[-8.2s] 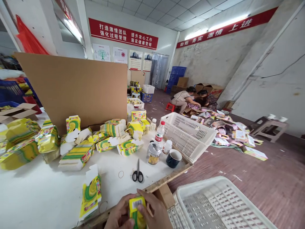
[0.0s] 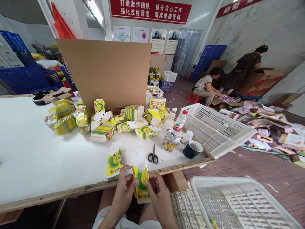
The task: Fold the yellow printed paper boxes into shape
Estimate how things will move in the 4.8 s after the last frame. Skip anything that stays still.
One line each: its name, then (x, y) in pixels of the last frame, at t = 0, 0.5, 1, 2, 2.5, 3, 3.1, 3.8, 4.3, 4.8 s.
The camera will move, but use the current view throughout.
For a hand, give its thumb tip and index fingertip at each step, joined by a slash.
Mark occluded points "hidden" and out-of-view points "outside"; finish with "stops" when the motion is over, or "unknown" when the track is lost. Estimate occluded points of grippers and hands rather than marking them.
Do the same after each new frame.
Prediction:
yellow printed paper box: (141, 181) (147, 198) (145, 194) (193, 190) hidden hidden hidden hidden hidden outside
yellow printed paper box: (114, 162) (114, 162) (114, 162) (115, 162) (122, 170) (138, 183) (137, 188) (142, 190) (144, 198) (143, 194)
left hand: (138, 178)/(134, 167) (144, 194)/(145, 172) (144, 190)/(147, 174) (116, 174)/(119, 167) (119, 187)/(125, 177) (129, 183)/(133, 174) (130, 180)/(138, 178) (140, 183)/(141, 175) (140, 199)/(141, 184) (142, 191)/(143, 174)
right hand: (146, 180)/(147, 180) (153, 179)/(150, 178) (149, 184)/(148, 174) (185, 183)/(183, 176) (135, 178)/(135, 182) (144, 184)/(144, 180) (143, 186)/(142, 183) (143, 186)/(144, 187) (150, 188)/(147, 179) (154, 176)/(149, 173)

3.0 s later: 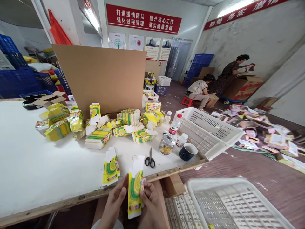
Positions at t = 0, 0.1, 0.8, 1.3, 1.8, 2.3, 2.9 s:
yellow printed paper box: (135, 190) (134, 194) (139, 196) (141, 204) (140, 200) (141, 202) (192, 188)
left hand: (126, 190)/(130, 180) (127, 186)/(135, 184) (137, 189)/(138, 180) (137, 206)/(138, 190) (139, 198)/(140, 180) (141, 199)/(141, 181) (124, 184)/(121, 166)
right hand: (142, 190)/(141, 185) (140, 192)/(140, 189) (140, 192)/(141, 193) (147, 194)/(144, 185) (151, 181)/(146, 178) (143, 193)/(141, 179) (184, 183)/(185, 178)

